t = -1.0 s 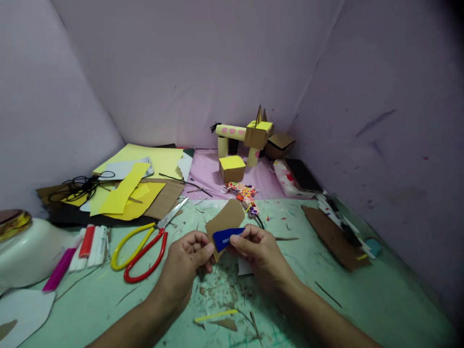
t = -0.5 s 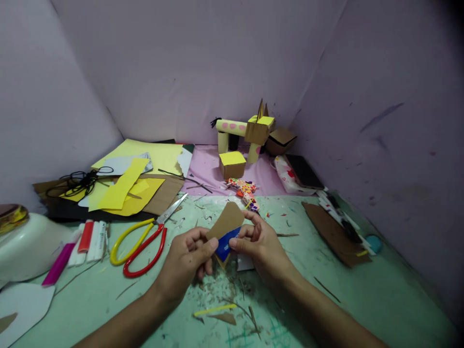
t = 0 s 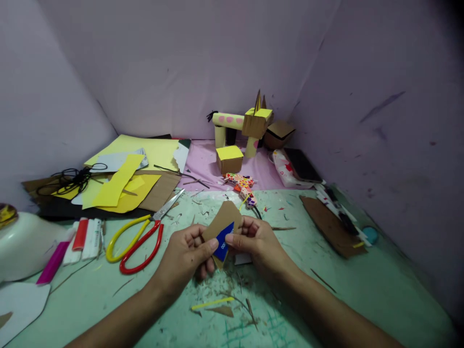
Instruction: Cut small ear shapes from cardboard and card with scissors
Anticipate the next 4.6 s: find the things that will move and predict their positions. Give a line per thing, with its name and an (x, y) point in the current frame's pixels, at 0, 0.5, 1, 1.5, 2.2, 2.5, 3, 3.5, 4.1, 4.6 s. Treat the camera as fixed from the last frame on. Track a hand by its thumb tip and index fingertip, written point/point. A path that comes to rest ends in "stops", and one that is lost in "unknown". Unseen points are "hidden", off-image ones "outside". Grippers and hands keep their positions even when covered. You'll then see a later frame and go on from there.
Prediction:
right hand: (224, 242)/(227, 232) (228, 220)/(227, 236) (231, 223)/(227, 234) (229, 222)/(227, 234) (224, 232)/(229, 240) (223, 231)/(227, 241) (223, 230)/(224, 242) (229, 224)/(223, 240) (226, 236)/(220, 241) (219, 247)/(222, 243)

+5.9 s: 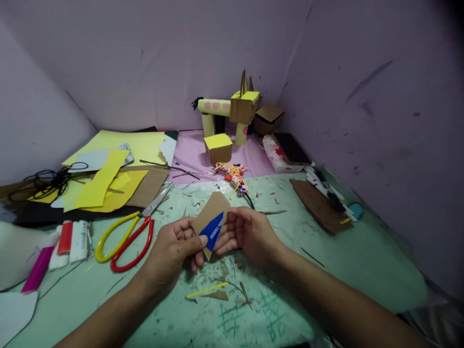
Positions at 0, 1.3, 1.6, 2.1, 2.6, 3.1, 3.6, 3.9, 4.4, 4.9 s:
red and yellow scissors: (133, 230) (133, 230) (133, 230) (133, 230) (133, 230) (133, 230) (133, 230) (133, 230) (138, 222) (145, 222)
blue card triangle: (212, 230) (216, 233) (216, 232) (216, 232) (210, 229) (210, 229) (217, 234) (223, 223) (236, 207) (262, 188)
small brown cardboard piece: (211, 213) (215, 213) (215, 213) (215, 214) (212, 213) (214, 212) (218, 215) (228, 206) (243, 192) (272, 178)
left hand: (212, 238)/(206, 228) (217, 239)/(209, 229) (217, 241)/(208, 230) (217, 241)/(208, 230) (214, 237)/(207, 228) (214, 238)/(206, 229) (218, 240)/(212, 230) (200, 222)/(195, 209) (145, 227)/(153, 212) (136, 222)/(143, 209)
right hand: (227, 213)/(213, 232) (220, 217)/(219, 229) (220, 215)/(217, 229) (213, 232)/(213, 232) (218, 214)/(213, 230) (220, 228)/(213, 230) (211, 236)/(210, 232) (218, 221)/(219, 217) (232, 203)/(234, 198) (260, 182)/(264, 177)

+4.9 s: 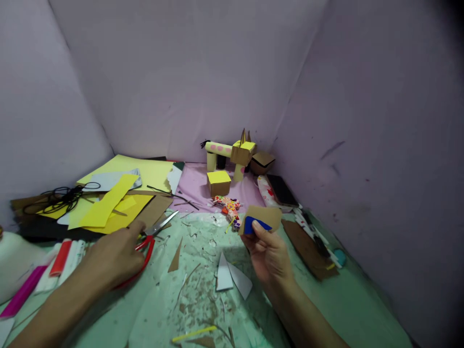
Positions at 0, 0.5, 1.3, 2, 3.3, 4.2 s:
red and yellow scissors: (144, 246) (230, 258) (239, 258) (235, 261) (231, 262) (206, 263)
blue card triangle: (254, 226) (280, 205) (272, 219) (267, 220) (263, 224) (240, 222)
small brown cardboard piece: (263, 218) (296, 200) (283, 211) (280, 213) (277, 215) (253, 213)
left hand: (137, 246)/(144, 233) (228, 262)/(229, 234) (238, 266)/(239, 237) (230, 268)/(234, 235) (221, 275)/(229, 241) (219, 245)/(224, 254)
right hand: (253, 221)/(257, 216) (282, 199)/(288, 196) (268, 216)/(270, 213) (269, 218)/(267, 219) (259, 220)/(258, 223) (239, 217)/(243, 211)

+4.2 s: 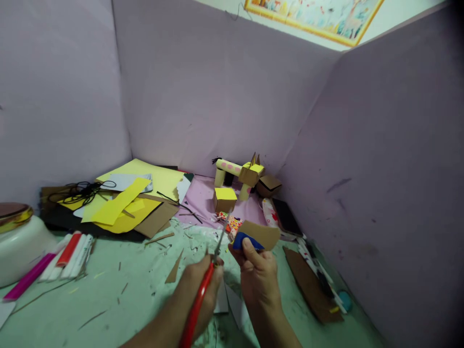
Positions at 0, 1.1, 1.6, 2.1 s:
red and yellow scissors: (207, 278) (172, 263) (177, 273) (181, 283)
blue card triangle: (245, 242) (205, 268) (233, 248) (225, 257)
small brown cardboard piece: (259, 235) (207, 247) (239, 230) (230, 236)
left hand: (222, 262)/(225, 272) (198, 264)/(188, 240) unknown
right hand: (245, 237)/(248, 231) (200, 268)/(199, 264) (232, 243)/(232, 240) (220, 256)/(222, 254)

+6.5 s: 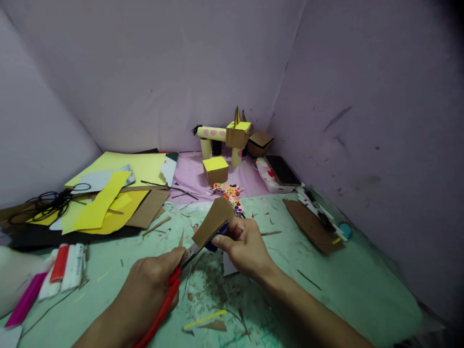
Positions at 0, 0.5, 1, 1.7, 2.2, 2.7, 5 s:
red and yellow scissors: hidden hidden (175, 274) (151, 257) (164, 266) (177, 276) (169, 263)
blue card triangle: (217, 238) (217, 238) (219, 236) (209, 293) (214, 284) (209, 300) (230, 222)
small brown cardboard piece: (214, 221) (213, 223) (214, 223) (172, 287) (140, 248) stops
right hand: (212, 241)/(210, 237) (211, 242)/(211, 238) (212, 240)/(218, 238) (210, 302)/(211, 295) (214, 295)/(220, 287) (216, 307)/(219, 298) (220, 222)/(222, 224)

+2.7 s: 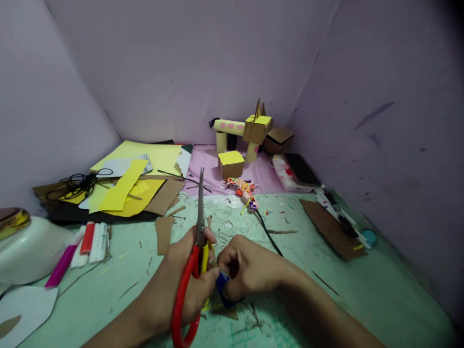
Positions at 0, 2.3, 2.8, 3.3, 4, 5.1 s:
red and yellow scissors: (194, 261) (187, 248) (185, 251) (181, 247) (195, 254) hidden
blue card triangle: (225, 288) (250, 215) (250, 221) (252, 212) (245, 219) (246, 220)
left hand: (213, 265)/(212, 243) (193, 256)/(203, 230) (188, 255)/(201, 228) (190, 248)/(202, 229) (198, 259)/(218, 232) unknown
right hand: (230, 295)/(234, 287) (240, 214)/(240, 216) (236, 221)/(236, 221) (245, 212)/(246, 211) (239, 218)/(238, 216) (231, 220)/(232, 220)

